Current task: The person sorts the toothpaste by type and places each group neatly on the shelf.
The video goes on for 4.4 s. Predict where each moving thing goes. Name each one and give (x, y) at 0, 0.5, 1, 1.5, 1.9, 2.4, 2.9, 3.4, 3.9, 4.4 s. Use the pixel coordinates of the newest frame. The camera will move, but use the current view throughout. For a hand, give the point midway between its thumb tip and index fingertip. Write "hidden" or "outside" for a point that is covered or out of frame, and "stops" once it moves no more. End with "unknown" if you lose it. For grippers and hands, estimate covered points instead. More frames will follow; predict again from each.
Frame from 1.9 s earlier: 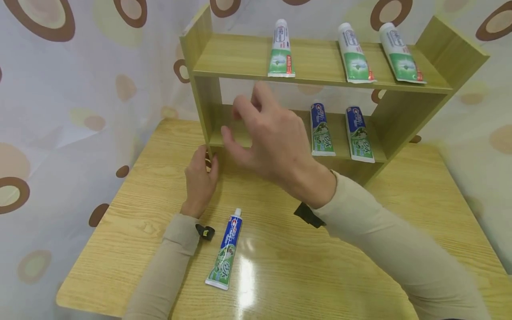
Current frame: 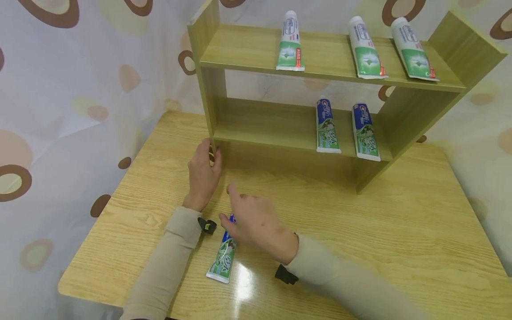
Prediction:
blue and green Crest toothpaste tube: (226, 245) (226, 245) (229, 245) (232, 245) (235, 245) (245, 219) (256, 188) (261, 172) (271, 150) (270, 133)
right hand: (233, 203) (233, 216) (234, 219) (235, 225) (236, 224) (245, 203) (255, 166) (262, 152) (273, 131) (273, 115)

